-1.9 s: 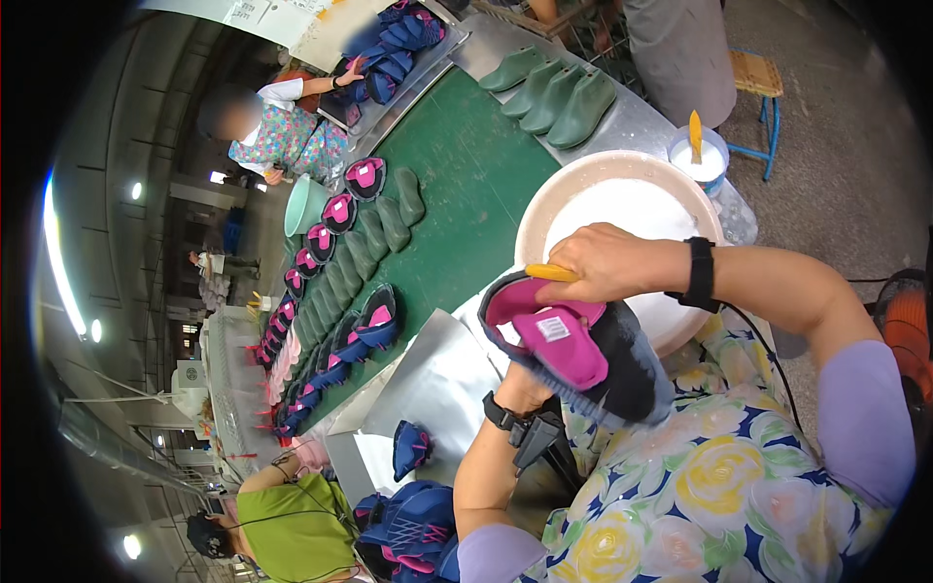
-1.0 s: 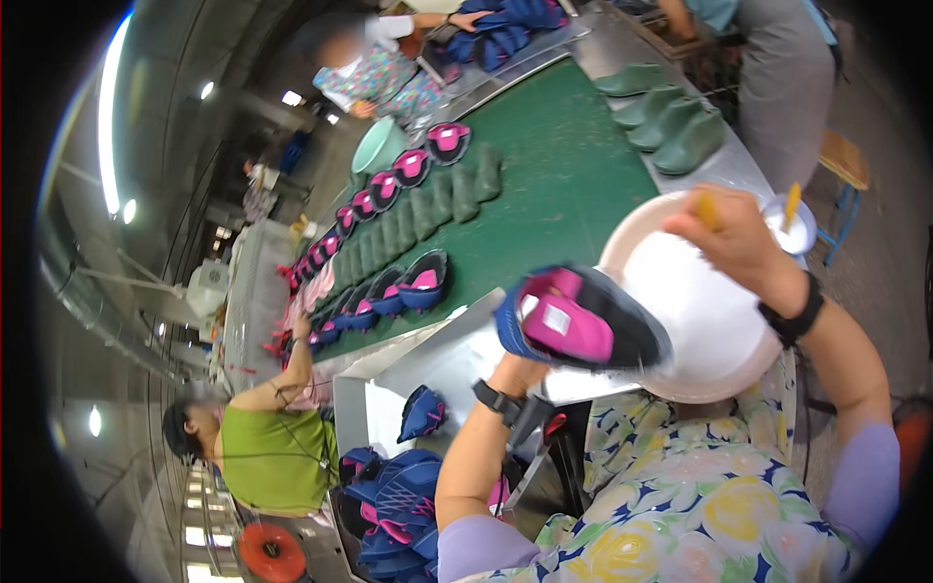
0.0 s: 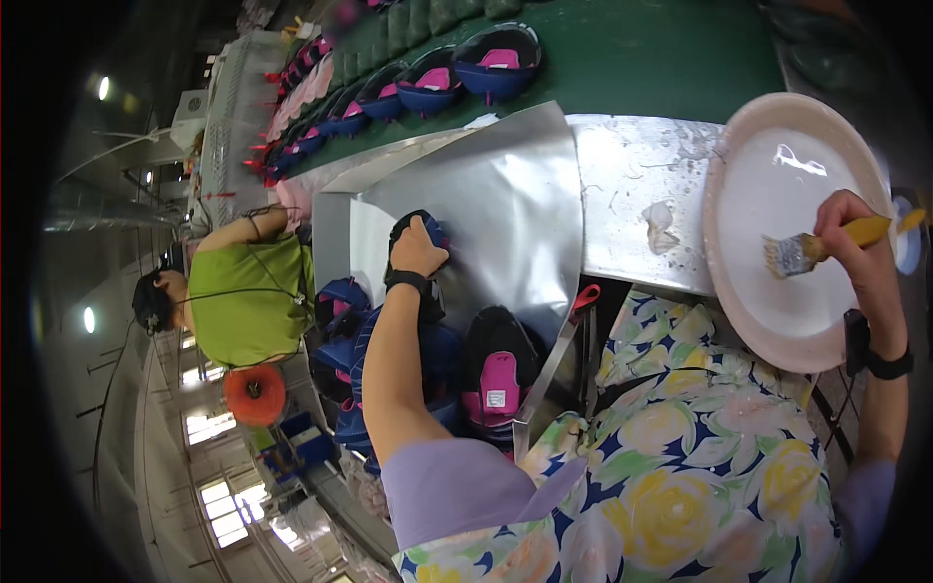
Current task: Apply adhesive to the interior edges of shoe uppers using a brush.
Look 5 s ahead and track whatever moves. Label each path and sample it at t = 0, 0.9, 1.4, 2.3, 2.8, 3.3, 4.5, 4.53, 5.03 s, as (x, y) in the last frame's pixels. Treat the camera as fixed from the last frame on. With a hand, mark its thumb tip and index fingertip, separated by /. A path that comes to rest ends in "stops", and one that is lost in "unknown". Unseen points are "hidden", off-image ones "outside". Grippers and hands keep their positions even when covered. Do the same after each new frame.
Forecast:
yellow-handled glue brush: (828, 243) (756, 255) (867, 198) (840, 195) (844, 227) (870, 268) (853, 243) (846, 245) (827, 268)
navy shoe upper with pink lining: (420, 238) (592, 254) (692, 212) (805, 166) (733, 194) (729, 290) (728, 248) (724, 237) (617, 157)
left hand: (452, 251)/(415, 219) (522, 244)/(555, 228) (556, 135)/(569, 71) (663, 133)/(618, 56) (615, 96)/(649, 77) (699, 231)/(711, 203) (654, 175)/(665, 134) (645, 163)/(653, 121) (571, 145)/(577, 118)
right hand: (823, 231)/(831, 237) (747, 279)/(756, 264) (860, 208)/(869, 197) (839, 186)/(838, 187) (834, 237)/(848, 219) (844, 309)/(870, 284) (839, 281)/(852, 263) (832, 276)/(845, 259) (810, 286)/(825, 266)

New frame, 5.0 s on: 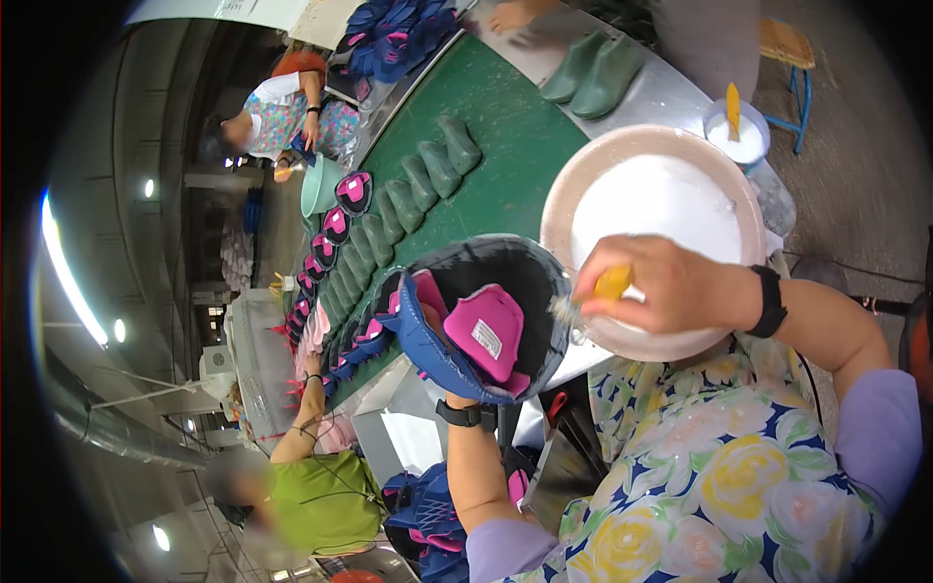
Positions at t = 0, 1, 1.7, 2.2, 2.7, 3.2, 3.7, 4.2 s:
yellow-handled glue brush: (598, 290) (639, 232) (673, 264) (677, 237) (622, 284) (583, 183) (609, 212) (620, 207)
navy shoe upper with pink lining: (478, 321) (408, 278) stops
navy shoe upper with pink lining: hidden hidden (410, 434) (496, 360) (473, 335) (541, 297) (522, 260) (536, 303)
left hand: (466, 324)/(460, 305) (421, 416)/(417, 387) (396, 424)/(395, 414) (480, 352)/(486, 325) (465, 355)/(456, 332) (474, 317)/(451, 275) (492, 303)/(437, 284) (479, 300)/(466, 270)
right hand: (592, 313)/(594, 291) (635, 214)/(634, 204) (674, 246)/(668, 234) (670, 233)/(673, 221) (629, 307)/(628, 287) (582, 201)/(585, 175) (593, 203)/(616, 198) (610, 232)/(619, 203)

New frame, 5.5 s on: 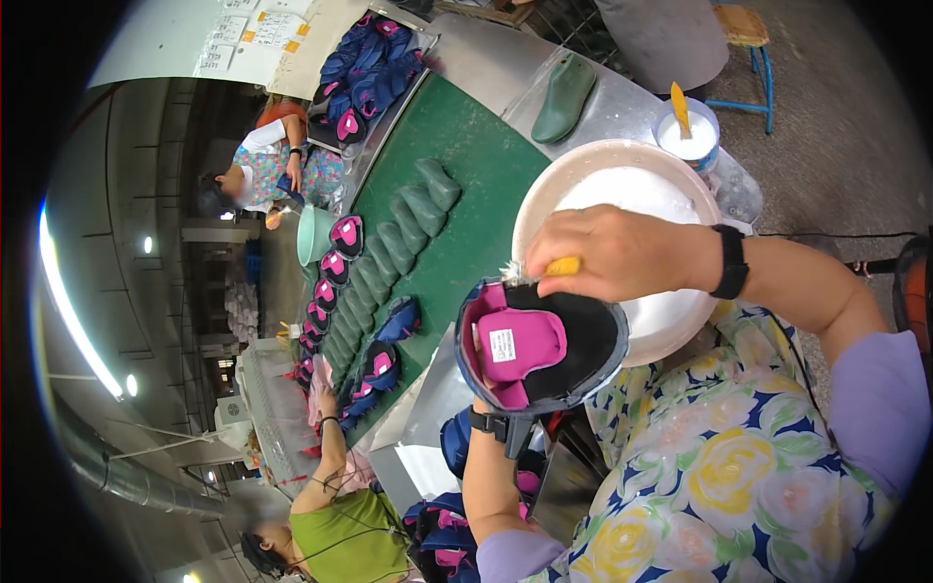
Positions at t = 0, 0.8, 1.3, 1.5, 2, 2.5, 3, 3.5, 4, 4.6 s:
yellow-handled glue brush: (542, 270) (566, 251) (629, 220) (621, 227) (617, 259) (627, 277) (609, 264) (589, 294) (585, 221) (558, 192)
navy shoe upper with pink lining: (536, 347) (443, 329) (393, 303) (396, 322) stops
navy shoe upper with pink lining: hidden hidden hidden (458, 422) (465, 429) (461, 411) (473, 353) (482, 367) (397, 395) (494, 295)
navy shoe upper with pink lining: hidden hidden hidden hidden hidden hidden (495, 369) (498, 341) stops
left hand: (496, 343)/(483, 319) (461, 353)/(449, 337) (433, 323)/(410, 320) (414, 353)/(391, 356) (504, 440)/(468, 411) (460, 410)/(459, 379) (469, 348)/(456, 352) (461, 353)/(450, 343) (375, 413)/(370, 397) (438, 319)/(431, 293)
right hand: (555, 294)/(554, 269) (569, 268)/(567, 248) (636, 217)/(627, 200) (630, 226)/(620, 210) (621, 252)/(614, 240) (630, 275)/(626, 259) (602, 268)/(605, 252) (599, 319)/(599, 301) (584, 240)/(580, 228) (540, 209)/(564, 179)

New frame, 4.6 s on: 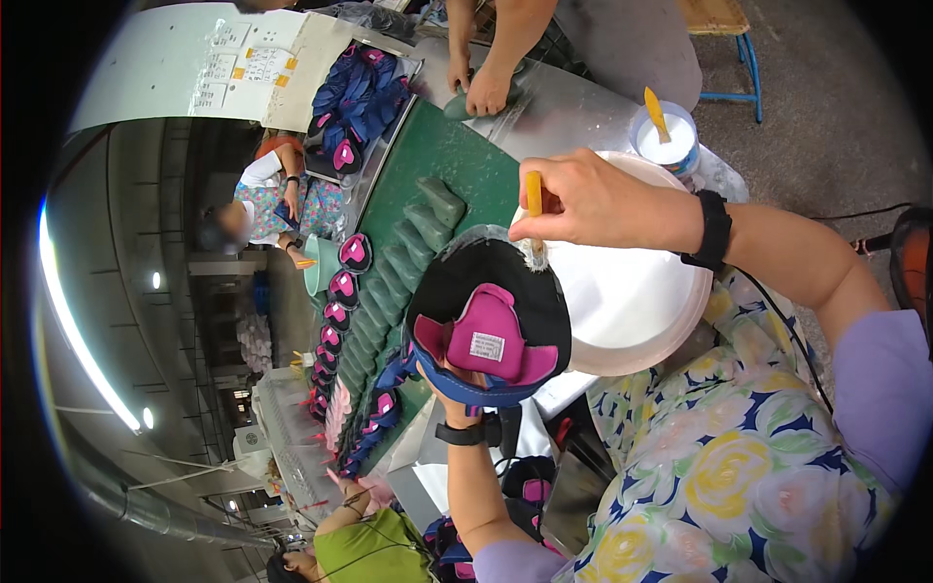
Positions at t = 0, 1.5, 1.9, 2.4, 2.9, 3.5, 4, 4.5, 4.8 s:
yellow-handled glue brush: (535, 219) (516, 264) (529, 275) (556, 276) (590, 232) (578, 306) (521, 237) (542, 241) (546, 278)
navy shoe upper with pink lining: (488, 318) (519, 353) (493, 352) (467, 345) (423, 325) (407, 340) stops
navy shoe upper with pink lining: (501, 359) (501, 359) (501, 359) (501, 359) (501, 359) (501, 356) (486, 345) (471, 318) (464, 313)
left hand: (440, 343)/(432, 319) (481, 346)/(465, 327) (477, 343)/(464, 326) (453, 351)/(444, 340) (421, 357)/(409, 355) (480, 355)/(474, 345) (451, 353)/(438, 326) (476, 343)/(441, 324) (460, 326)/(414, 319)
right hand: (518, 237)/(540, 205) (531, 288)/(527, 266) (546, 293)/(539, 276) (563, 294)/(560, 272) (586, 185)/(594, 204) (583, 318)/(584, 301) (524, 246)/(524, 227) (523, 242)/(544, 227) (529, 274)/(545, 266)

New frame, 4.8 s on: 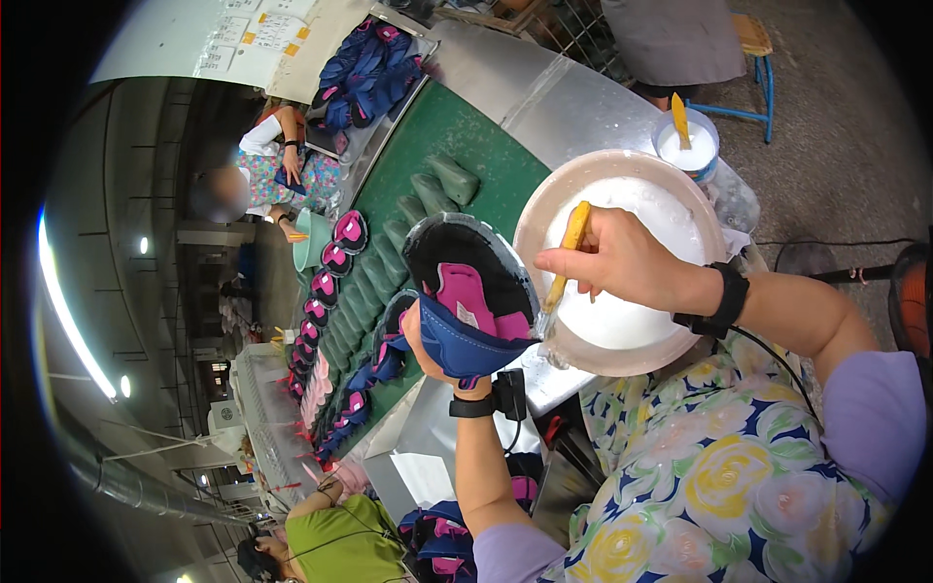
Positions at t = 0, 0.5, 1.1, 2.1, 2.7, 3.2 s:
yellow-handled glue brush: (561, 270) (527, 329) (531, 262) (595, 248) (645, 206) (680, 242)
navy shoe upper with pink lining: (469, 299) (552, 365) (532, 355) (454, 324) (418, 304) (393, 342)
left hand: (460, 313)/(413, 301) (516, 343)/(492, 317) (493, 350)/(467, 330) (443, 340)/(424, 334) (414, 315)/(386, 308) (402, 499)/(213, 540)
right hand: (545, 263)/(561, 258) (549, 351)/(539, 321) (549, 282)/(546, 258) (601, 253)/(601, 237) (653, 191)/(647, 182) (693, 229)/(692, 217)

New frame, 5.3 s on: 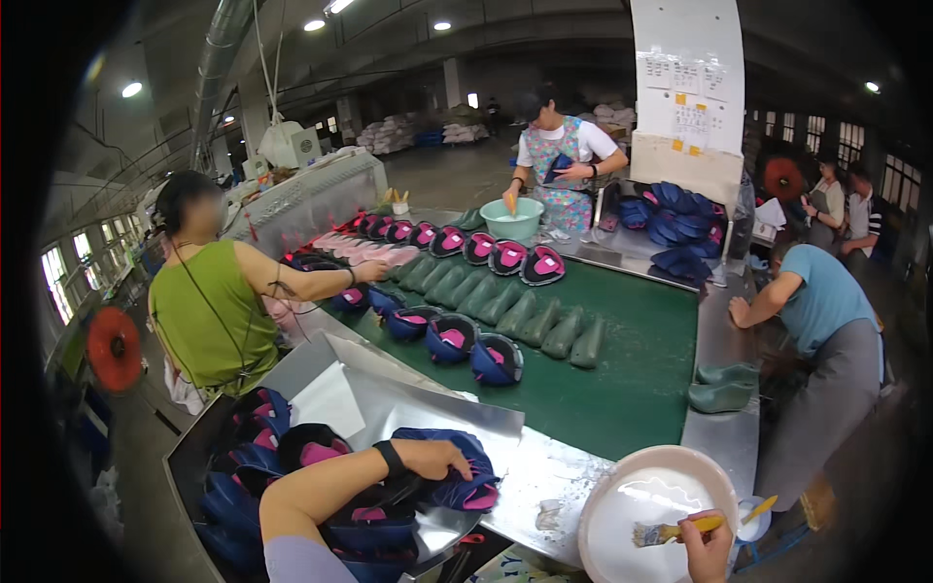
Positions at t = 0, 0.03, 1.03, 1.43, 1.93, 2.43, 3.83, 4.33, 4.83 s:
yellow-handled glue brush: (678, 531) (677, 529) (670, 511) (683, 510) (716, 476) (671, 500) (679, 494) (669, 507) (678, 507)
navy shoe upper with pink lining: (455, 466) (453, 469) (439, 420) (530, 453) (605, 453) (613, 444) (590, 510) (588, 508) (581, 498)
left hand: (446, 472)/(473, 471) (441, 477)/(470, 475) (431, 410)/(440, 393) (515, 433)/(529, 399) (595, 454)/(609, 422) (596, 443)/(598, 407) (585, 468)/(604, 465) (585, 467)/(602, 460) (574, 459)/(594, 461)
right hand: (687, 524)/(689, 520) (684, 523)/(686, 519) (666, 509)/(674, 509) (667, 516)/(675, 511) (709, 475)/(723, 477) (680, 488)/(677, 496) (669, 502)/(680, 495) (662, 520)/(674, 512) (671, 511)/(680, 504)

